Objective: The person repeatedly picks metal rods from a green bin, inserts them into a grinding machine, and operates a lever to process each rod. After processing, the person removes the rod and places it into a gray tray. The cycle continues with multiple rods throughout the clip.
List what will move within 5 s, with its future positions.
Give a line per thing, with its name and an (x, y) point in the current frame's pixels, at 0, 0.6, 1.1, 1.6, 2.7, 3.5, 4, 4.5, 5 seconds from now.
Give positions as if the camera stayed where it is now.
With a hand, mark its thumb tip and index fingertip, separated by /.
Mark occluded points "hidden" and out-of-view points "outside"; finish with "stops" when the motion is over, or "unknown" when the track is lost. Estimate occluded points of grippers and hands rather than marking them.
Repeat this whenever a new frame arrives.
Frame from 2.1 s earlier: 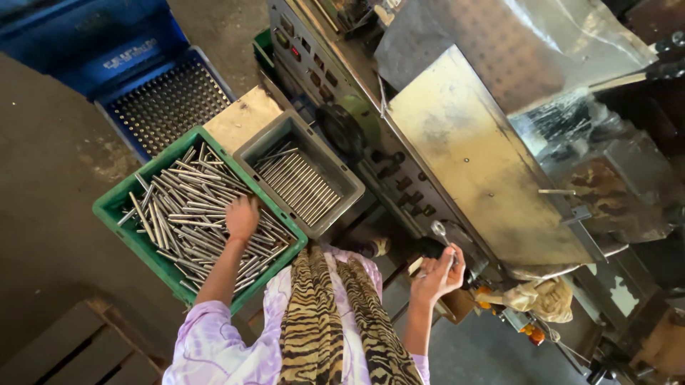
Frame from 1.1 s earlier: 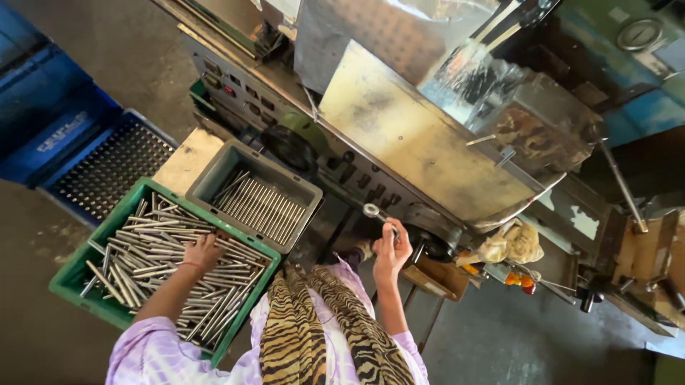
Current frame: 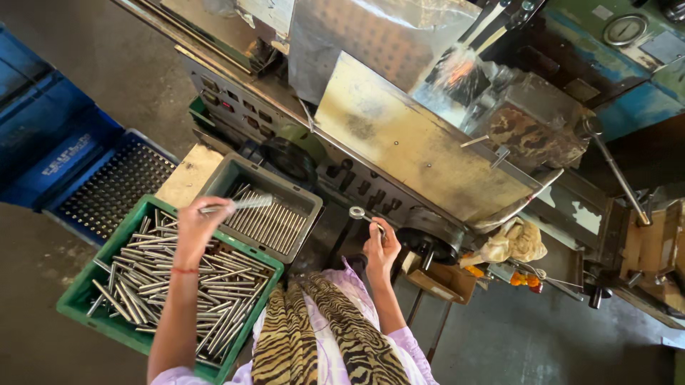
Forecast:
metal ring clamp with screw handle: (363, 216) (364, 190) (371, 209) (368, 199) (405, 212) (431, 177) (474, 69) (455, 60) (452, 59)
steel rod: (236, 204) (340, 196) (356, 211) (339, 218) (378, 227) (403, 198) (467, 95) (456, 85) (452, 81)
left hand: (228, 208)/(227, 205) (342, 201)/(344, 191) (371, 217)/(368, 200) (370, 198)/(369, 198) (405, 216)/(408, 203) (438, 180)/(438, 172) (487, 67)/(478, 65) (475, 53)/(467, 50) (466, 54)/(457, 44)
right hand: (373, 226)/(373, 221) (379, 206)/(378, 198) (390, 217)/(380, 213) (385, 217)/(389, 213) (415, 249)/(424, 252) (452, 199)/(456, 216) (641, 186)/(645, 198) (641, 199)/(631, 212) (638, 204)/(627, 217)

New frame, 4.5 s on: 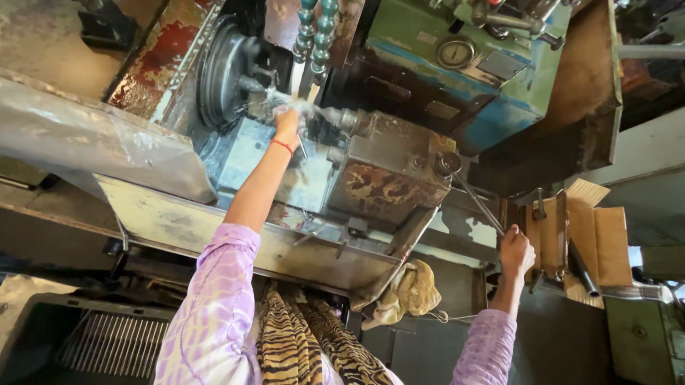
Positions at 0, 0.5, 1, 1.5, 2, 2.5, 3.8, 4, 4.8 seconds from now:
metal ring clamp with screw handle: (287, 110) (286, 107) (290, 96) (285, 98) (269, 95) (270, 94) hidden hidden hidden
metal ring clamp with screw handle: hidden (270, 93) (283, 90) (277, 96) (257, 98) (255, 99) (153, 295) (110, 327) (58, 350)
steel rod: (298, 138) (295, 131) (306, 114) (307, 111) (294, 105) (296, 102) (267, 118) (267, 118) hidden
steel rod: (300, 104) (300, 104) (300, 111) (299, 112) (284, 109) (283, 105) (137, 312) (99, 339) (48, 365)
long steel lever: (483, 210) (482, 212) (481, 206) (480, 204) (481, 205) (481, 206) (468, 212) stops
left hand: (307, 99)/(298, 96) (299, 99)/(288, 88) (310, 89)/(298, 81) (308, 94)/(291, 85) (292, 91)/(272, 84) (289, 88)/(267, 84) (166, 290)/(155, 307) (125, 306)/(118, 333) (63, 330)/(75, 347)
right hand: (514, 221)/(511, 231) (513, 225)/(509, 237) (519, 221)/(513, 234) (519, 221)/(513, 234) (519, 221)/(513, 233) (511, 225)/(510, 237) (210, 296)/(204, 303) (149, 311)/(147, 325) (78, 345)/(84, 334)

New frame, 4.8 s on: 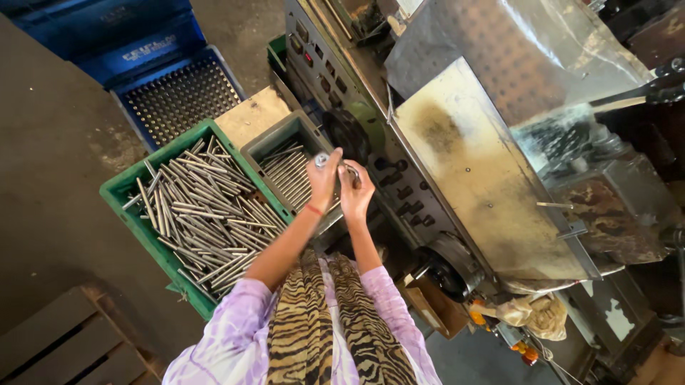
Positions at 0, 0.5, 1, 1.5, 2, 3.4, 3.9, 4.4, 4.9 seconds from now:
metal ring clamp with screw handle: (325, 161) (406, 171) (426, 266) (427, 269) (415, 254) (392, 234) (408, 210) (416, 219) (411, 233)
steel rod: (320, 166) (300, 177) hidden hidden hidden hidden hidden hidden hidden
steel rod: hidden hidden hidden hidden hidden (261, 199) (386, 203) (398, 215) (401, 232)
left hand: (338, 151)/(332, 167) (317, 174)/(313, 171) (299, 155)/(301, 149) (296, 156)/(296, 147) (291, 165)/(288, 157) (271, 201)/(269, 199) (383, 207)/(389, 194) (412, 226)/(418, 207) (411, 246)/(418, 231)
right hand: (345, 167)/(347, 163) (418, 186)/(418, 183) (431, 277)/(432, 275) (423, 274)/(424, 272) (418, 262)/(419, 260) (398, 247)/(399, 242) (417, 231)/(417, 224) (425, 241)/(427, 234) (429, 244)/(409, 249)

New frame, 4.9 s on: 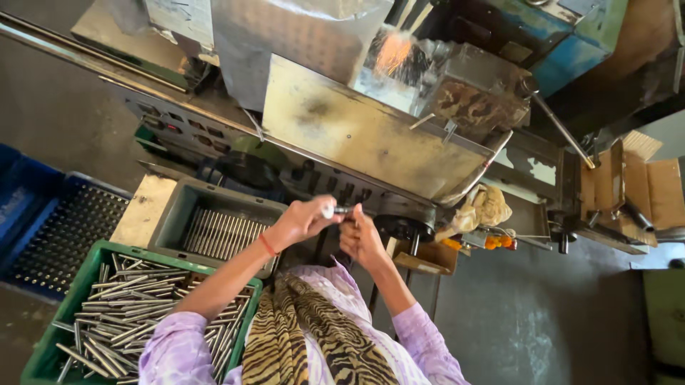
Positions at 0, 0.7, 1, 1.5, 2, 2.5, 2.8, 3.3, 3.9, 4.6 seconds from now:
metal ring clamp with screw handle: hidden hidden hidden hidden hidden hidden hidden (373, 31) (387, 29) (378, 37)
metal ring clamp with screw handle: (334, 210) (347, 202) (353, 197) (369, 193) (412, 140) (399, 42) (396, 35) (390, 40) (400, 32) (391, 31)
steel rod: (321, 214) (332, 210) (326, 220) (346, 216) (387, 171) (405, 68) (401, 60) (396, 67) (404, 55) (404, 45)
long steel lever: (563, 130) (563, 130) (563, 130) (563, 130) (563, 130) (555, 135) (551, 139) (551, 137) (552, 134) (555, 128)
left hand: (337, 220)/(333, 204) (359, 209)/(352, 197) (361, 202)/(358, 193) (377, 198)/(373, 190) (419, 147)/(418, 146) (411, 36)/(398, 34) (405, 29)/(400, 23) (397, 36)/(389, 31) (409, 29)/(397, 25) (406, 30)/(388, 25)
right hand: (358, 208)/(345, 223) (366, 217)/(369, 211) (368, 224)/(370, 228) (390, 219)/(404, 231) (426, 175)/(430, 186) (587, 138)/(591, 148) (585, 144)/(580, 163) (589, 147)/(581, 163) stops

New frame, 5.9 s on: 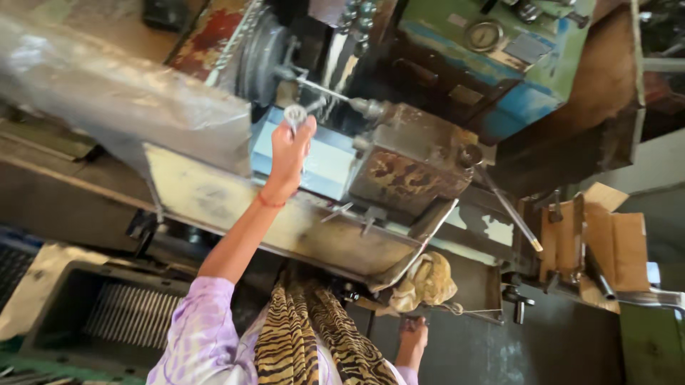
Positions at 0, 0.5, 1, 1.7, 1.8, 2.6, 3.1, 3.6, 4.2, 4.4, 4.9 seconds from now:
metal ring clamp with screw handle: (299, 113) (197, 239) (142, 291) (101, 344) (101, 351) (131, 320) (94, 318) (149, 304) (100, 342) (87, 339) (190, 294)
steel rod: (299, 144) (190, 254) (164, 297) (126, 341) (134, 343) (171, 329) (127, 334) (145, 314) (92, 356) (87, 342) (158, 340)
small metal snap gauge: (372, 217) (379, 209) (262, 267) (161, 329) (170, 325) (166, 337) (354, 230) (354, 221) stops
left hand: (310, 119)/(307, 131) (195, 237)/(200, 251) (121, 274)/(126, 263) (72, 328)/(72, 319) (84, 338)/(81, 331) (137, 319)/(135, 316) (95, 308)/(96, 306) (166, 294)/(157, 313) (101, 326)/(102, 348) (94, 315)/(107, 331) (167, 334)/(170, 331)
right hand: (426, 311)/(419, 313) (377, 216)/(390, 220) (265, 261)/(265, 255) (155, 326)/(169, 323) (156, 319)/(176, 321) (168, 325)/(179, 327) (340, 222)/(350, 228) (218, 294)/(215, 293) (128, 320)/(125, 323) (99, 340)/(105, 331) (214, 303)/(218, 295)

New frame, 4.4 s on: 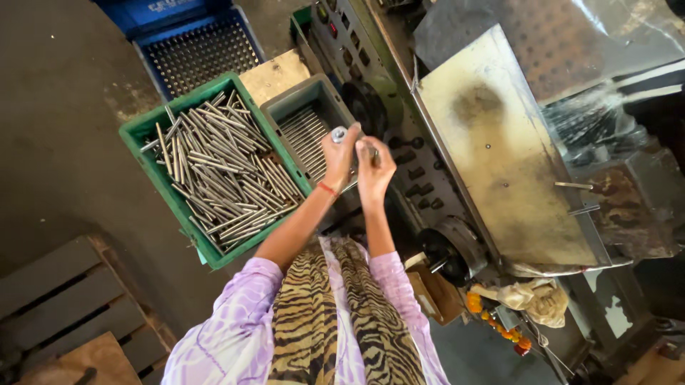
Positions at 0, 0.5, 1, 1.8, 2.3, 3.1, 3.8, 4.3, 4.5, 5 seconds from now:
metal ring clamp with screw handle: (344, 137) (449, 162) (429, 189) (390, 168) (396, 177) (425, 194) (459, 205) (485, 198) (524, 199) (599, 112)
steel rod: (337, 139) (335, 177) (338, 177) hidden hidden hidden hidden hidden hidden hidden
steel rod: hidden hidden hidden (349, 165) (383, 179) (407, 193) (425, 211) (466, 196) (502, 196) (577, 137)
left hand: (358, 125)/(352, 142) (346, 178)/(347, 178) (274, 185)/(278, 177) (356, 170)/(351, 172) (396, 187)/(402, 167) (428, 203)/(431, 189) (460, 211)/(466, 200) (491, 205)/(491, 196) (531, 207)/(534, 197) (619, 119)/(608, 113)
right hand: (366, 143)/(366, 141) (461, 180)/(460, 178) (438, 204)/(438, 201) (403, 183)/(404, 178) (414, 199)/(409, 192) (430, 214)/(437, 214) (456, 242)/(458, 248) (500, 230)/(493, 246) (535, 233)/(523, 245) outside

